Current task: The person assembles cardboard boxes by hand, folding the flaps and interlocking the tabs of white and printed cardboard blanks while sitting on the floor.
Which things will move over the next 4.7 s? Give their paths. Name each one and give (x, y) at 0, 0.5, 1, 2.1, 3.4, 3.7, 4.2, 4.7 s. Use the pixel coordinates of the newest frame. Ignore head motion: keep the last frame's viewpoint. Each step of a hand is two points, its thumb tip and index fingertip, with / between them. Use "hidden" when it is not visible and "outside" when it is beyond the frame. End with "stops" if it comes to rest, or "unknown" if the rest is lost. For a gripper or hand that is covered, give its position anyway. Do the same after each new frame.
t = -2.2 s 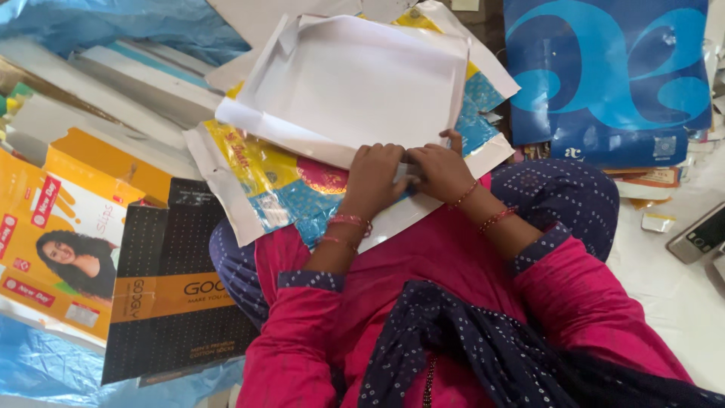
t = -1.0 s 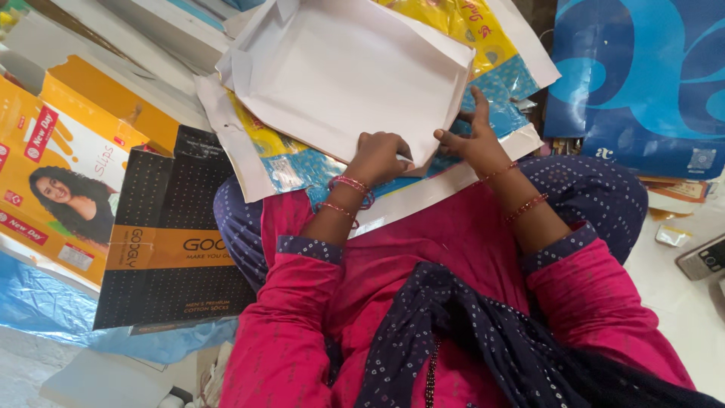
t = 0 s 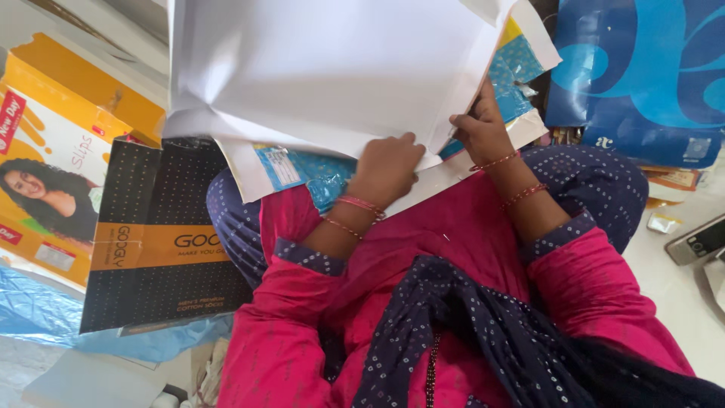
white cardboard box blank: (334, 68) (407, 59) (402, 59) (412, 60) (443, 52) (446, 58) (441, 60) (462, 59)
left hand: (416, 177)/(416, 159) (428, 157)/(428, 149) (394, 138)/(395, 145) (425, 156)/(413, 166) (399, 102)/(366, 86) (396, 99)/(335, 71) (359, 104)/(350, 92) (380, 112)/(378, 87)
right hand: (454, 122)/(469, 69) (484, 109)/(507, 77) (486, 93)/(536, 49) (527, 47)/(527, 40) (417, 123)/(397, 111) (415, 120)/(392, 110) (424, 112)/(389, 97) (419, 115)/(398, 107)

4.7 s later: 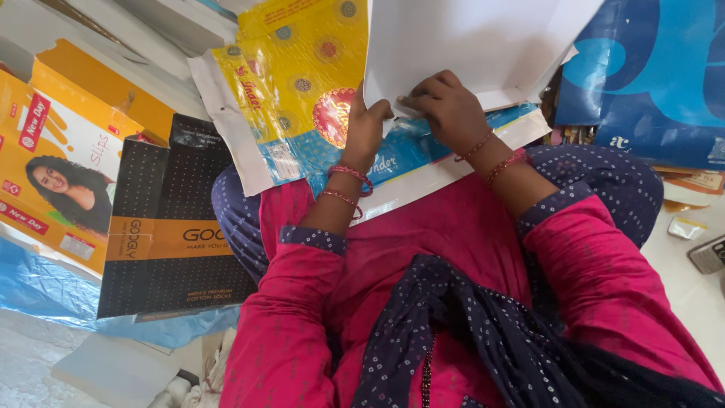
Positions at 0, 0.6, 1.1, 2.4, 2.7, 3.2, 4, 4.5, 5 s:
white cardboard box blank: (470, 48) (471, 53) (465, 53) (470, 55) (475, 56) (424, 46) (371, 39) (402, 38) (450, 34)
left hand: (385, 105)/(383, 79) (389, 110)/(380, 74) (390, 113)/(382, 80) (398, 109)/(382, 73) (394, 107)/(388, 83) (361, 85)/(368, 82) (355, 88)/(350, 74) (385, 109)/(381, 90) (371, 99)/(378, 95)
right hand: (424, 108)/(402, 100) (429, 113)/(408, 107) (419, 116)/(407, 112) (411, 118)/(407, 108) (422, 116)/(416, 102) (472, 83)/(467, 84) (461, 119)/(435, 97) (462, 95)/(462, 80) (554, 16)/(560, 11)

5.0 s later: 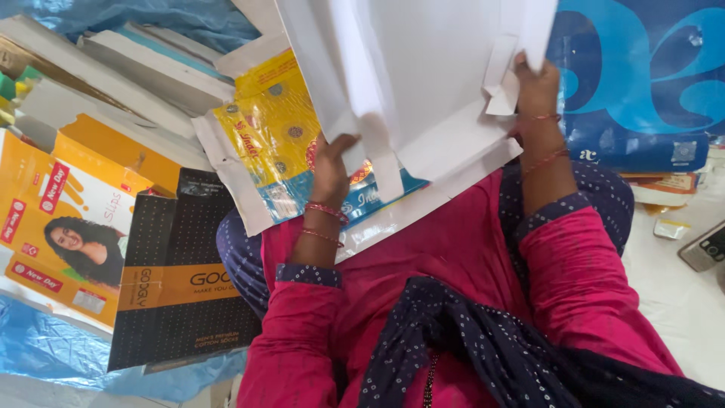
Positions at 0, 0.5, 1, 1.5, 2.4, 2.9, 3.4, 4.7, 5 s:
white cardboard box blank: (419, 79) (407, 69) (421, 81) (407, 81) (410, 79) (409, 82) (404, 79) (408, 77) (297, 58)
white cardboard flap piece: hidden hidden hidden hidden hidden hidden hidden (541, 64) (686, 37)
left hand: (355, 140)/(361, 136) (323, 117)/(318, 113) (341, 123)/(336, 105) (326, 125)/(313, 102) (337, 120)/(316, 97) (335, 119)/(315, 97) (333, 114)/(307, 94) (327, 117)/(310, 97) (282, 120)/(252, 108)
right hand: (509, 56)/(514, 51) (536, 52)/(518, 45) (578, 52)/(547, 42) (554, 49)/(519, 34) (515, 66)/(502, 66) (503, 85)/(506, 83) (523, 79)/(523, 73) (551, 77)/(545, 71) (658, 43)/(649, 51)

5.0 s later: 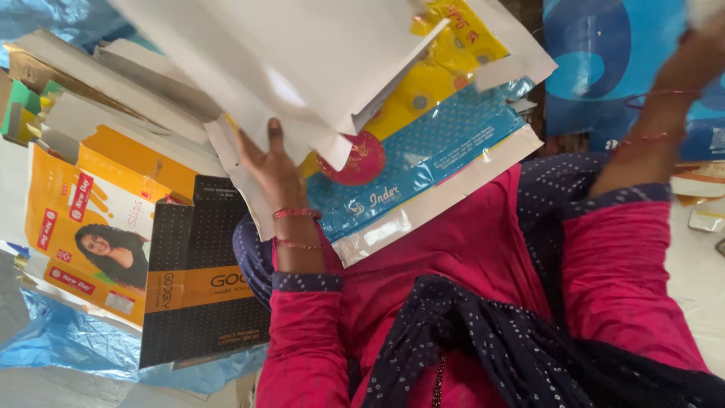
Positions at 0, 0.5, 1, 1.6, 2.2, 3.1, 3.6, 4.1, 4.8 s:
white cardboard box blank: (294, 57) (304, 57) (313, 72) (319, 83) (341, 89) (309, 92) (319, 93) (335, 95) (339, 91)
small white cardboard strip: (498, 73) (498, 73) (462, 74) (493, 26) hidden hidden hidden hidden hidden
left hand: (282, 120)/(252, 109) (280, 120)/(251, 108) (291, 121)/(267, 106) (300, 123)/(276, 108) (330, 127)/(292, 115) (375, 143)/(356, 129) (398, 148)/(405, 166) (406, 149)/(410, 127) (401, 144)/(425, 112)
right hand: (674, 22)/(664, 31) (498, 58)/(501, 33) (481, 92)/(493, 68) (589, 2)/outside (419, 121)/(421, 117) (404, 137)/(418, 125) (432, 117)/(435, 108) (447, 134)/(459, 122) (439, 124)/(448, 114)

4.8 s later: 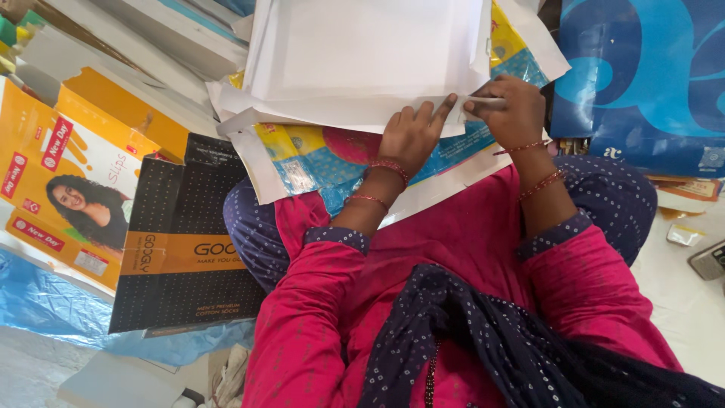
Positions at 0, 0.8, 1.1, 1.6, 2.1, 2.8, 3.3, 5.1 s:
white cardboard box blank: (365, 59) (413, 46) (410, 48) (411, 52) (378, 49) (327, 48) (375, 67) (462, 60)
small white cardboard scrap: hidden hidden hidden hidden hidden (556, 80) (553, 46) hidden
left hand: (421, 123)/(452, 92) (446, 120)/(441, 86) (462, 133)/(467, 109) (467, 129)/(474, 114) (455, 120)/(465, 104) (407, 83)/(418, 70) (447, 135)/(455, 129) (339, 95)/(332, 93)
right hand: (464, 106)/(474, 98) (482, 126)/(484, 118) (480, 138)/(484, 127) (480, 129)/(489, 127) (473, 116)/(478, 122) (564, 58)/(568, 61) (548, 54)/(551, 29) unknown

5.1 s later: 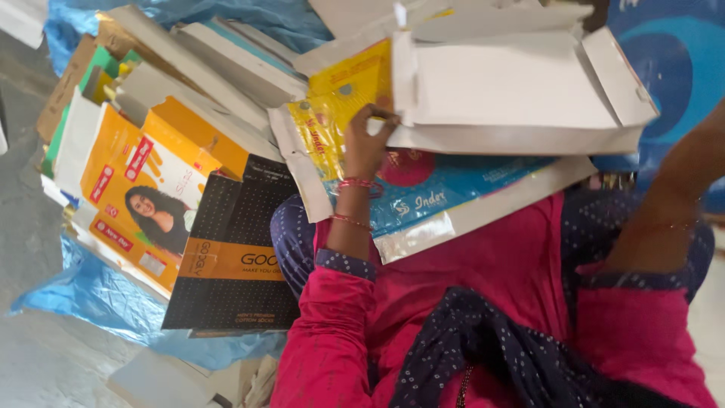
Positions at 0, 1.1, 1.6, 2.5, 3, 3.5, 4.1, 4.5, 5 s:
white cardboard box blank: (515, 88) (537, 72) (565, 74) (557, 106) (543, 116) (540, 110) (522, 130) (508, 138) (533, 139)
small white cardboard scrap: hidden hidden hidden hidden (419, 135) (307, 80) (465, 122) outside outside
left hand: (398, 119)/(391, 117) (446, 151)/(452, 143) (446, 143)/(447, 144) (449, 138)/(447, 133) (429, 148)/(431, 134) (334, 79)/(330, 75) (464, 128)/(480, 100) (439, 114)/(396, 85) (453, 125)/(414, 83)

